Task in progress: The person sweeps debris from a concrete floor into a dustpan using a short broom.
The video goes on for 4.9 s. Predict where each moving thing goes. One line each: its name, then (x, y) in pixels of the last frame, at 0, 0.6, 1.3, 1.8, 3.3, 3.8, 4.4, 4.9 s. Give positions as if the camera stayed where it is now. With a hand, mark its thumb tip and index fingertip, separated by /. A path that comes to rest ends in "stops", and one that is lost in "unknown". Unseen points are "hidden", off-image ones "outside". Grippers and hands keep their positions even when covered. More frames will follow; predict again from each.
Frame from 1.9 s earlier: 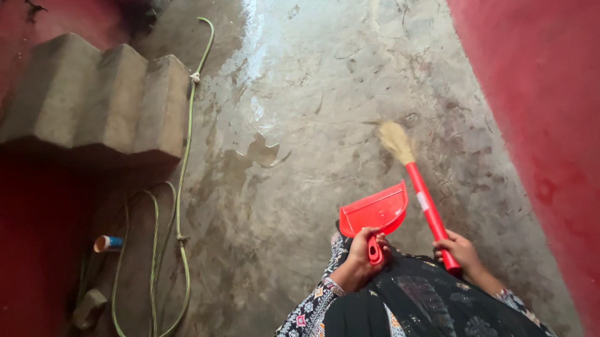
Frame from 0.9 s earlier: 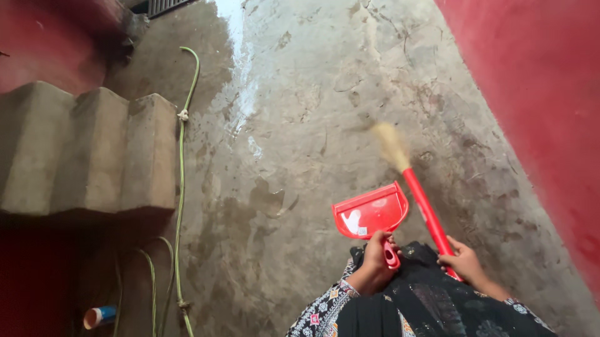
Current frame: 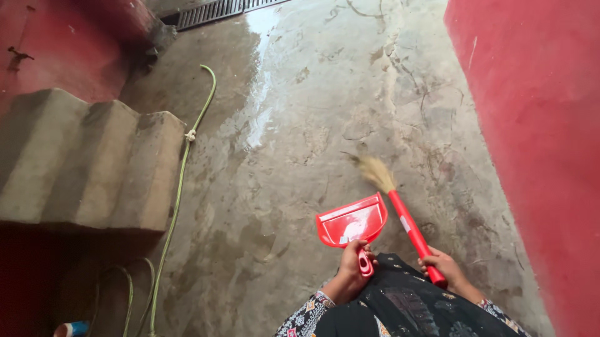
red plastic dustpan: (352, 224) (379, 188) (354, 128) (358, 91) (353, 21) (349, 9) outside outside
short straw broom with red handle: (401, 212) (466, 207) (404, 123) (420, 110) (391, 27) (399, 33) outside outside
left hand: (364, 240)/(364, 247) (385, 198)/(384, 201) (358, 137)/(356, 141) (366, 99)/(365, 101) (359, 28)/(358, 30) (354, 16)/(354, 17) outside outside
right hand: (419, 257)/(415, 241) (445, 236)/(446, 237) (411, 160)/(417, 149) (420, 125)/(419, 128) (397, 57)/(404, 48) (396, 46)/(398, 50) (410, 5)/outside (406, 6)/(411, 13)

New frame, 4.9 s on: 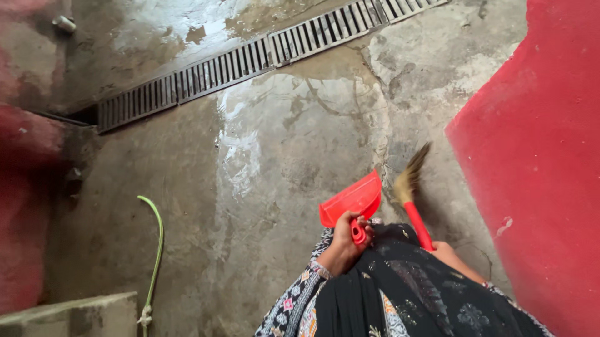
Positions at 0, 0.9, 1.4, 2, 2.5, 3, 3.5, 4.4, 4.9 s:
red plastic dustpan: (352, 202) (328, 135) (334, 95) (311, 89) (258, 86) (238, 100) (222, 105) (270, 150) (289, 183)
short straw broom with red handle: (411, 210) (404, 139) (359, 108) (347, 92) (283, 94) (273, 103) (246, 47) (227, 141) (261, 149)
left hand: (359, 212)/(359, 217) (337, 148)/(336, 151) (348, 108)/(349, 111) (322, 92)/(323, 94) (274, 91)/(275, 94) (251, 101)/(253, 102) (237, 96)/(239, 97) (275, 136)/(278, 134) (293, 168)/(296, 166)
right hand: (415, 251)/(421, 248) (407, 180)/(412, 179) (395, 123)/(392, 122) (386, 103)/(385, 102) (329, 89)/(322, 90) (305, 79)/(305, 83) (274, 50)/(270, 48) (255, 83)/(255, 99) (278, 125)/(280, 128)

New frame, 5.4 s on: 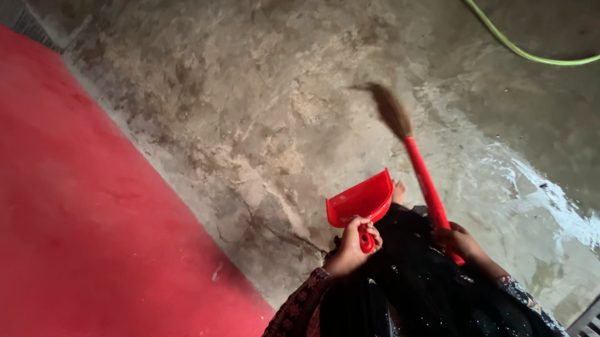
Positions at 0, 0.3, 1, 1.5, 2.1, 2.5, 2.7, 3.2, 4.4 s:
red plastic dustpan: (361, 200) (343, 180) (354, 127) (343, 101) (304, 54) (300, 43) (300, 16) outside outside
short straw broom with red handle: (420, 168) (435, 161) (382, 103) (382, 93) (363, 26) (361, 41) (340, 37) outside outside
left hand: (366, 219)/(366, 224) (352, 196)/(353, 200) (363, 140)/(365, 143) (352, 110)/(352, 114) (313, 64)/(313, 69) (307, 53)/(309, 57) (308, 28)/(309, 32) outside outside
right hand: (434, 230)/(432, 225) (425, 198)/(424, 207) (420, 143)/(414, 143) (407, 127)/(411, 131) (381, 65)/(381, 70) (371, 68)/(371, 77) (369, 54)/(370, 59) (417, 4)/(422, 7) outside

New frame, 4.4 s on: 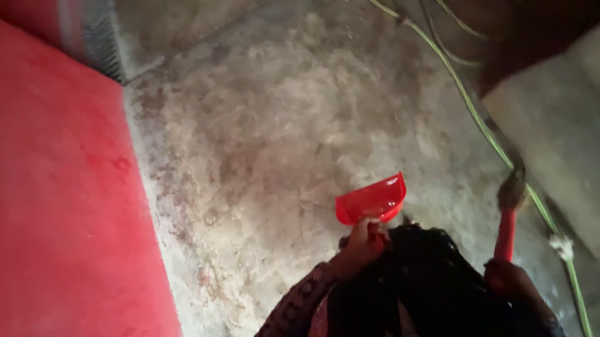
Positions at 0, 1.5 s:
red plastic dustpan: (371, 201) (261, 110)
short straw broom with red handle: (506, 231) (305, 119)
left hand: (375, 217)/(376, 222) (269, 123)/(271, 129)
right hand: (480, 257)/(477, 258) (339, 128)/(339, 129)

